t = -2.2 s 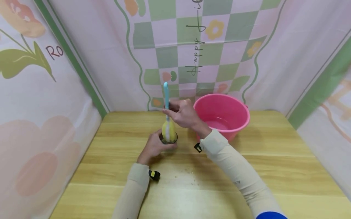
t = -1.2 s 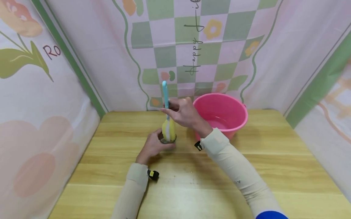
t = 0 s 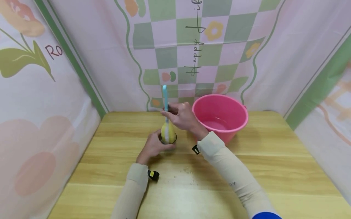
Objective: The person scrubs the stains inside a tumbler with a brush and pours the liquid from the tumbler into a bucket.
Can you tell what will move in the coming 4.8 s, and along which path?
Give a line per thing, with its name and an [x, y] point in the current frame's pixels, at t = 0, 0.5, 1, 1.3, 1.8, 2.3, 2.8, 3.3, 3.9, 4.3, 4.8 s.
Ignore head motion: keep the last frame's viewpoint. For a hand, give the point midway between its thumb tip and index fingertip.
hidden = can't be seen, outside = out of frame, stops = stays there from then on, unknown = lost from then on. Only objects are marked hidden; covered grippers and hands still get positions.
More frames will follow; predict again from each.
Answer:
sponge brush with blue handle: [167, 116] [164, 124] [167, 114] [162, 118] [169, 118] [163, 120] [169, 117] [162, 121] [171, 115] [176, 110] [177, 124]
right hand: [169, 113] [165, 123] [169, 112] [164, 116] [170, 117] [164, 118] [170, 116] [164, 120] [174, 114] [177, 109] [182, 128]

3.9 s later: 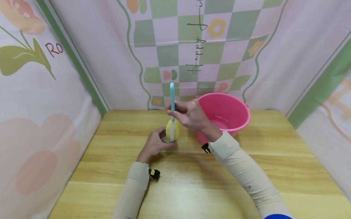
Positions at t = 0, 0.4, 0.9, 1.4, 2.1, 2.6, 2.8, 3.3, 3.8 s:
sponge brush with blue handle: [173, 114] [177, 109] [178, 123] [186, 143] [186, 152] [185, 155] stops
right hand: [175, 113] [179, 108] [184, 127] [192, 146] [192, 158] [195, 151] [205, 139] [244, 100] [247, 101]

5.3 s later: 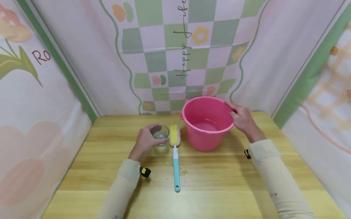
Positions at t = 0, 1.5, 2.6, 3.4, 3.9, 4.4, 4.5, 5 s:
clear glass tumbler: [161, 135] [175, 103] [180, 104] [182, 104] stops
left hand: [173, 133] [185, 105] [191, 107] [194, 105] [193, 106] [194, 103] [194, 102] [195, 100]

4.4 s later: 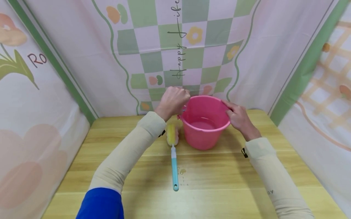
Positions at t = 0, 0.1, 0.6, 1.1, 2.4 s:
clear glass tumbler: [179, 103] [179, 103] [178, 101] [179, 100] [177, 95]
left hand: [190, 102] [190, 102] [191, 99] [195, 99] [189, 95]

